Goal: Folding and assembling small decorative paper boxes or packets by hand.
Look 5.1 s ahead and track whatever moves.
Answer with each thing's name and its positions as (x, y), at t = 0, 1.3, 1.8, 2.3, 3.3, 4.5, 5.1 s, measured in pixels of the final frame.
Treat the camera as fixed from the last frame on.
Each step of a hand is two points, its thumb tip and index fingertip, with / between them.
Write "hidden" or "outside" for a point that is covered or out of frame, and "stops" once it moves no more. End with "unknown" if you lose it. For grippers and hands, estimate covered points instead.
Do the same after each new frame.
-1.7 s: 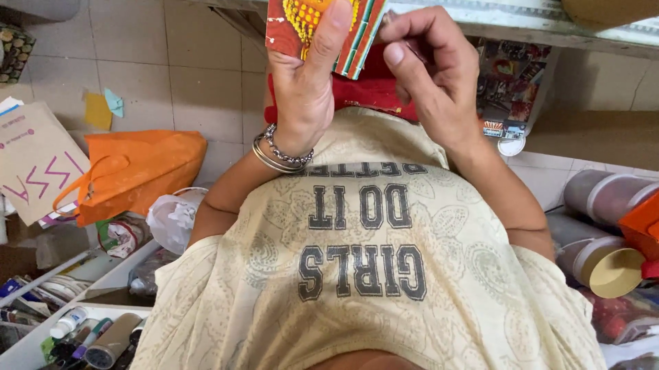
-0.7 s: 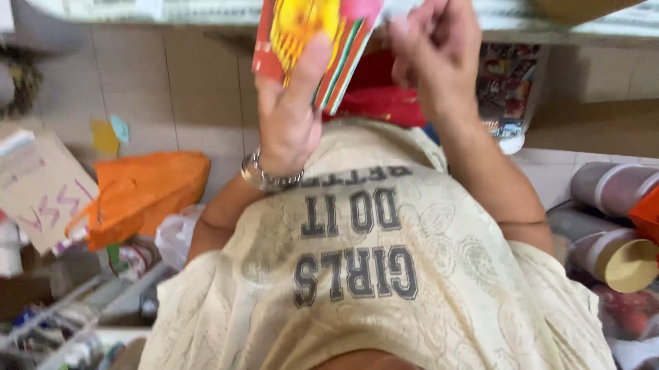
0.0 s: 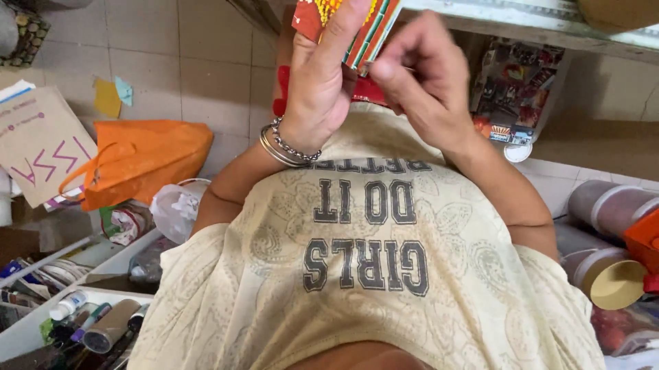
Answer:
colorful Buddha-print paper box: (348, 18) (353, 21) (362, 16) (357, 23) (363, 28) (372, 28) (360, 27)
small razor blade: (366, 70) hidden hidden hidden hidden (417, 54) (376, 74)
left hand: (357, 4)/outside (358, 10)/outside (366, 5)/outside (361, 4)/(367, 1) (365, 13)/(373, 10) (374, 13)/(374, 19) (365, 13)/(373, 1)
right hand: (384, 59)/(398, 62) (426, 21)/(430, 32) outside/(445, 10) (387, 40)/(392, 53) (387, 55)/(392, 69) (433, 49)/(430, 60) (398, 63)/(404, 69)

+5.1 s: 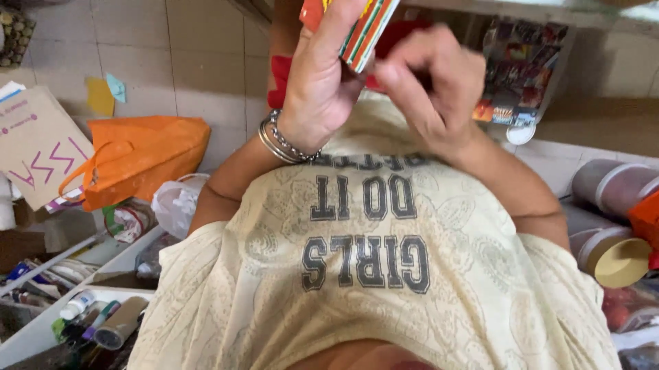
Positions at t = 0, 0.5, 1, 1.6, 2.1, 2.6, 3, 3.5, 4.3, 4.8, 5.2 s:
colorful Buddha-print paper box: (352, 18) (361, 6) (364, 9) (376, 8) (404, 29) (389, 58) (398, 80) (390, 110) (393, 118) (381, 79) (375, 88)
small razor blade: (371, 68) (419, 47) (474, 23) (463, 40) (452, 55) (463, 43) (438, 54) (492, 28) (469, 49) (442, 47) (435, 50)
left hand: (357, 3)/outside outside (388, 9)/outside (395, 15)/(372, 10) (411, 37)/(404, 21) (413, 52)/(406, 41) (436, 86)/(425, 68) (436, 107)/(415, 94) (439, 118)/(432, 102) (425, 81)/(398, 63) (410, 102)/(405, 13)
right hand: (394, 56)/(401, 62) (430, 20)/(431, 39) (477, 38)/(479, 32) (441, 108)/(431, 103) (467, 62)/(470, 53) (477, 38)/(500, 38) (447, 56)/(452, 68) (517, 34)/(507, 30) (482, 38)/(483, 42) (470, 34)/(441, 30) (399, 82)/(417, 75)

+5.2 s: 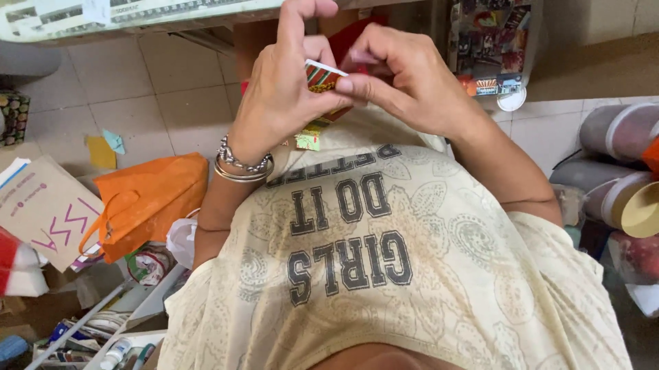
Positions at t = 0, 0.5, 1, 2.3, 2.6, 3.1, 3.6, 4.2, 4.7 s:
colorful Buddha-print paper box: (321, 92) (330, 59) (334, 73) (331, 81) (322, 73) (323, 70) (295, 45) (301, 68) (298, 66)
small razor blade: (366, 45) (360, 50) (353, 55) (378, 13) (382, 24) hidden hidden hidden hidden
left hand: (361, 98)/(331, 16) (372, 87)/(330, 0) (374, 99)/(350, 29) (370, 109)/(351, 48) (367, 104)/(349, 41) (371, 98)/(346, 31) (342, 65)/outside (343, 86)/(305, 17) (350, 81)/(304, 19)
right hand: (340, 82)/(358, 72) (384, 31)/(368, 46) (365, 50)/(373, 54) (381, 20)/(394, 36) (380, 28)/(396, 32) outside/(400, 12) outside/(434, 13) (352, 49)/(370, 60) (349, 84)/(367, 91)

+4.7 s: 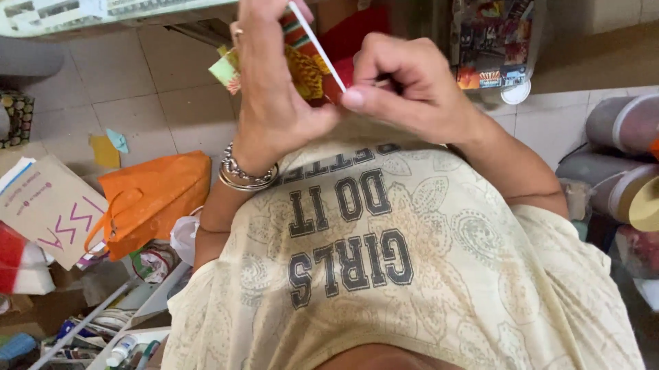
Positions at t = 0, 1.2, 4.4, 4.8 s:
colorful Buddha-print paper box: (301, 64) (304, 70) (329, 38) (328, 41)
small razor blade: hidden (366, 89) hidden outside
left hand: (354, 78)/(308, 15) (360, 96)/(317, 30) (262, 28)/outside (311, 50)/(322, 35)
right hand: (353, 82)/(371, 89) (361, 80)/(378, 90) (382, 11)/(390, 6) (429, 0)/outside

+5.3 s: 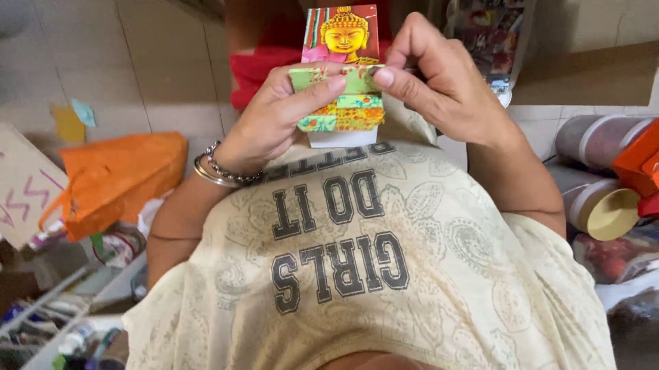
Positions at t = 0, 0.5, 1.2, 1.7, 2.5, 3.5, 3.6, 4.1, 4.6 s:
colorful Buddha-print paper box: (342, 72) (335, 86) (334, 87) (334, 91) (332, 91) (318, 66) (326, 57) (332, 53) (329, 52)
small razor blade: (373, 75) (367, 95) (382, 99) (397, 51) hidden (377, 82) (387, 50) (411, 47) hidden
left hand: (342, 86)/(361, 73) (337, 101)/(355, 99) (334, 99)/(355, 96) (332, 105)/(347, 107) (333, 101)/(347, 100) (325, 97)/(330, 62) (346, 123)/(331, 49) (350, 89)/(319, 53) (335, 100)/(338, 67)
right hand: (379, 73)/(399, 73) (377, 91)/(393, 92) (394, 88)/(405, 91) (404, 59)/(417, 65) unknown

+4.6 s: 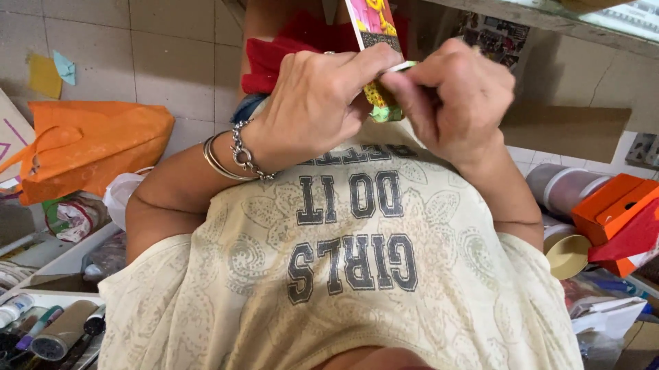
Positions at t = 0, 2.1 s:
colorful Buddha-print paper box: (379, 51) (372, 23)
left hand: (372, 99)/(385, 68) (370, 39)/(391, 38)
right hand: (400, 70)/(423, 77) (468, 163)/(428, 144)

